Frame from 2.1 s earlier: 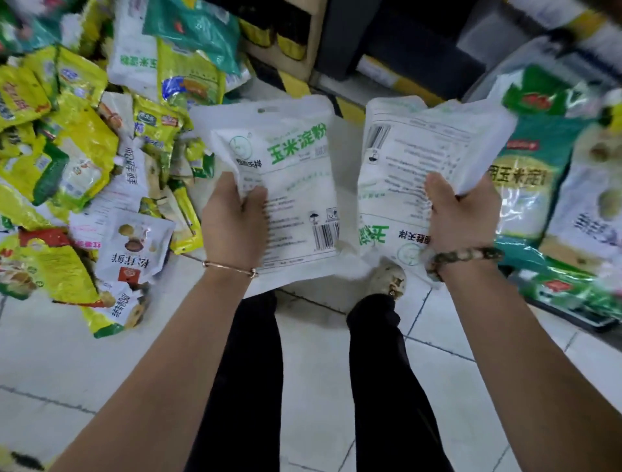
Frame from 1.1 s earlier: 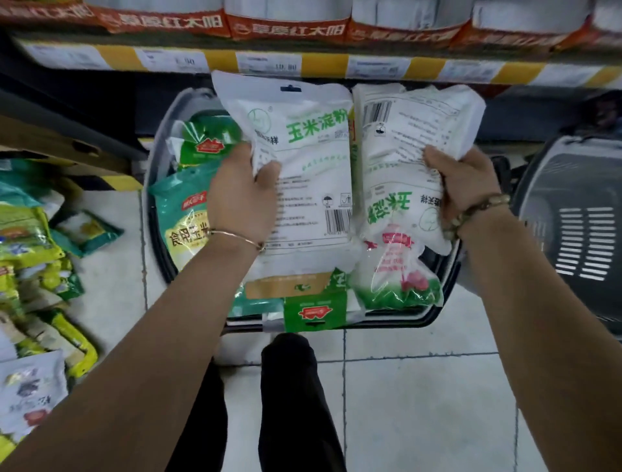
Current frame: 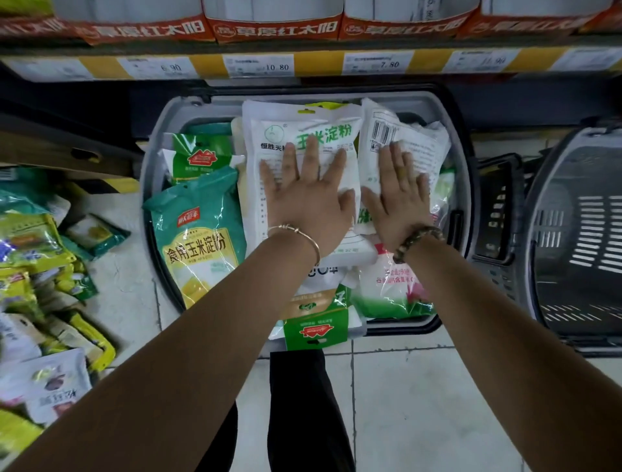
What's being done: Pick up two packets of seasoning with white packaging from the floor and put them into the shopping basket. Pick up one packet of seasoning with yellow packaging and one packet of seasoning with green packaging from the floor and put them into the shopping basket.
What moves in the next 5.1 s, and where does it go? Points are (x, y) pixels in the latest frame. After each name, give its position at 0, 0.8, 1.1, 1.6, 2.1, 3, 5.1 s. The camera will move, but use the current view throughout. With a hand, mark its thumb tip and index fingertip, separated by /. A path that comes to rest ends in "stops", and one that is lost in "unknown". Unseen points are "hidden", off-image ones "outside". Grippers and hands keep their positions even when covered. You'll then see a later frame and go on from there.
white corn starch packet with green lettering: (303, 175) (294, 160) stops
white corn starch packet with green lettering: (403, 165) (404, 150) stops
yellow seasoning pouch with blue and orange band: (29, 240) (29, 240) (29, 240) (29, 240) (29, 240) (35, 241) (59, 321)
teal green seasoning packet: (24, 190) (24, 190) (24, 190) (24, 190) (24, 190) (9, 193) (222, 286)
left hand: (348, 185)/(340, 141) (230, 222)/(221, 184) (34, 306)/(26, 271) outside outside (15, 229)/(2, 236) (1, 307)/outside
right hand: (365, 186)/(386, 146) (278, 214)/(296, 166) (96, 307)/(103, 262) outside outside (2, 198)/(18, 183) (208, 278)/(212, 314)

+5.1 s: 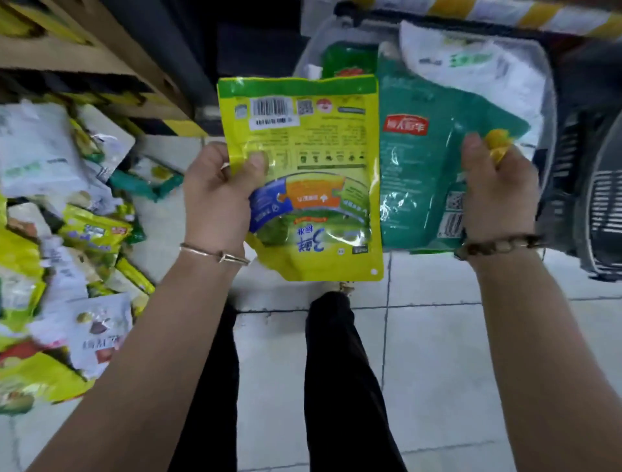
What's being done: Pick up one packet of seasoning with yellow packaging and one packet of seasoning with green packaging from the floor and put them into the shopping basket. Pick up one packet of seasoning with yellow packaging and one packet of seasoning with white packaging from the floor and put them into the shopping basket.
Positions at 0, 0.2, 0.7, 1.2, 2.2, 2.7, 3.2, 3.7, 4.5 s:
yellow seasoning pouch with blue and orange band: (306, 175) (412, 190) (474, 149) (467, 149) (462, 156) stops
teal green seasoning packet: (437, 161) (542, 191) (512, 181) (522, 176) (542, 176) stops
yellow spouted pouch with cartoon chicken: (17, 277) (17, 277) (17, 277) (17, 277) (17, 277) (17, 277) (17, 277) (17, 277) (20, 250)
left hand: (264, 154)/(258, 158) (368, 169)/(375, 171) (468, 149)/(440, 102) (500, 156)/(497, 109) (447, 151)/(445, 111) (148, 226)/(120, 198) outside (52, 302)/(28, 294) (33, 281)/(15, 265)
right hand: (466, 135)/(464, 166) (611, 167)/(589, 187) (543, 163)/(547, 175) (528, 165)/(560, 141) (498, 158)/(526, 113) (211, 213)/(206, 171) (24, 284)/(24, 249) (64, 267)/(68, 250) (63, 253)/(75, 247)

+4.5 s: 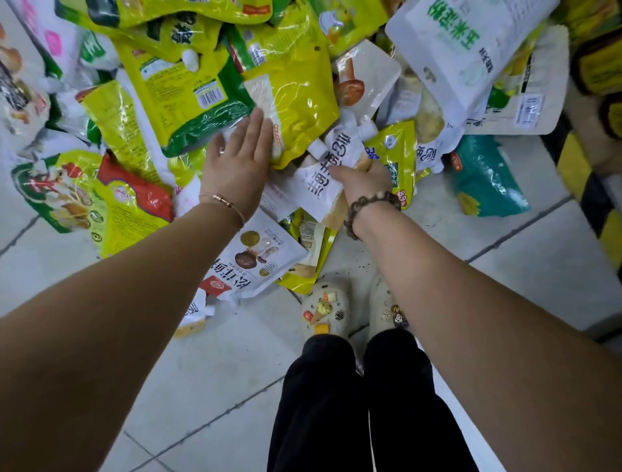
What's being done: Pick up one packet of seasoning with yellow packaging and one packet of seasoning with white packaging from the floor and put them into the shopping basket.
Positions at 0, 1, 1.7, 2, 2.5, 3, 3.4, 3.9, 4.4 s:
yellow spouted pouch with cartoon chicken: (290, 105) (301, 101) outside hidden hidden outside outside outside outside
white and beige spouted mushroom pouch: (326, 175) (406, 209) outside hidden hidden outside outside outside outside
left hand: (259, 157)/(263, 116) (280, 137)/(275, 128) outside unknown
right hand: (328, 166)/(340, 169) (441, 238)/(446, 226) outside unknown

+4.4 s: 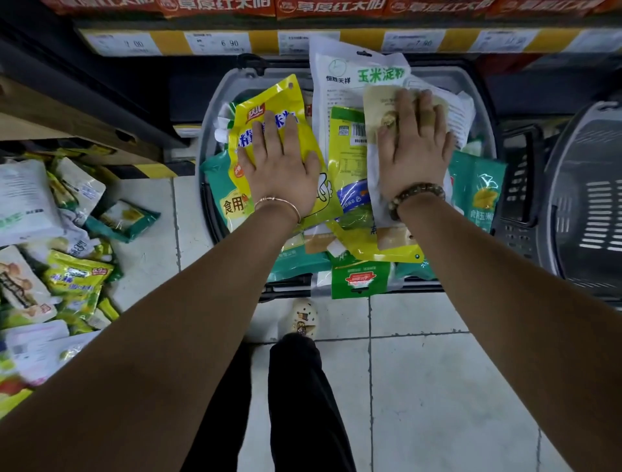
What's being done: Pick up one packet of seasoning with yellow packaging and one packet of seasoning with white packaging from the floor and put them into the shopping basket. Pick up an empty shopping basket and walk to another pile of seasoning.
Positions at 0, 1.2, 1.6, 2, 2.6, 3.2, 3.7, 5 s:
yellow spouted pouch with cartoon chicken: (280, 151) (264, 160) stops
white and beige spouted mushroom pouch: (408, 164) (427, 161) stops
left hand: (307, 152)/(287, 116) (191, 355)/(199, 240) unknown
right hand: (385, 128)/(404, 93) (457, 410)/(503, 307) unknown

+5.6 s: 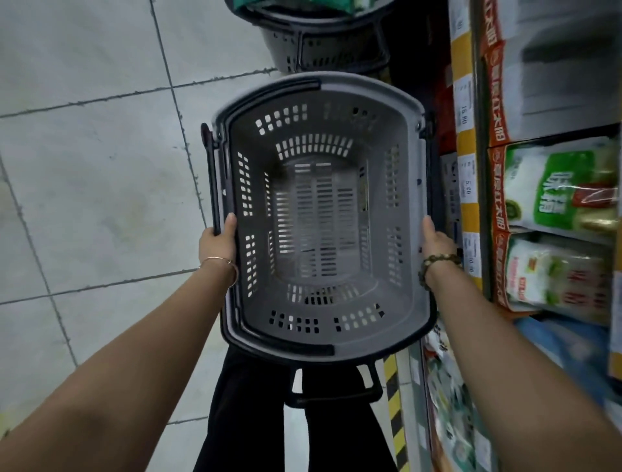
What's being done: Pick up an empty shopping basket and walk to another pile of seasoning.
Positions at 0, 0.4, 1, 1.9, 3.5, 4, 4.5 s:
grey plastic shopping basket: (323, 219) (286, 248) (85, 170) outside outside outside outside
left hand: (229, 212)/(221, 230) (110, 242)/(128, 275) outside unknown
right hand: (429, 215)/(420, 238) (445, 229)/(432, 272) (174, 1)/(282, 122) unknown

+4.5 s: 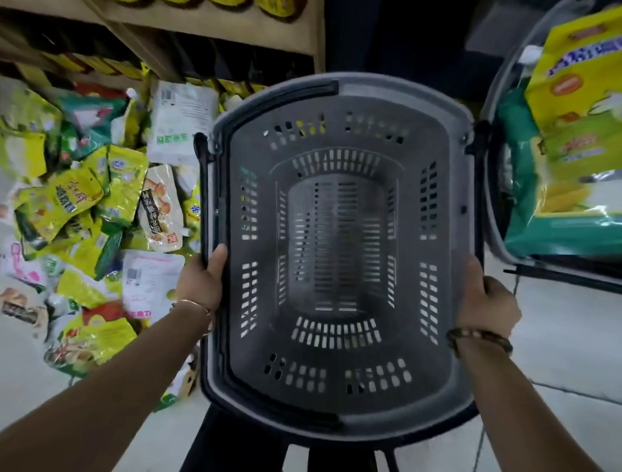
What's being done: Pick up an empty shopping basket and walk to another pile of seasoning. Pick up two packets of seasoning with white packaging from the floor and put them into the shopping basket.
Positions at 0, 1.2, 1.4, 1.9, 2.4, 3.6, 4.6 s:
grey plastic shopping basket: (340, 258) (373, 213) stops
white mushroom packet with red label: (173, 297) (173, 297) (173, 297) (173, 297) (173, 297) (130, 325) outside
white starch packet with pink lettering: (151, 280) (151, 280) (151, 280) (151, 280) (151, 280) (166, 267) (97, 239)
left hand: (220, 245)/(219, 265) (182, 291)/(176, 288) (146, 329)/(141, 323) (96, 354)/(92, 346) (166, 326)/(153, 324) (135, 346)/(121, 361) (7, 346)/outside
right hand: (478, 258)/(467, 298) (388, 282)/(400, 265) (277, 289)/(283, 269) (123, 312)/(128, 299) (173, 288)/(182, 281) (169, 274)/(197, 272) (143, 200)/(154, 181)

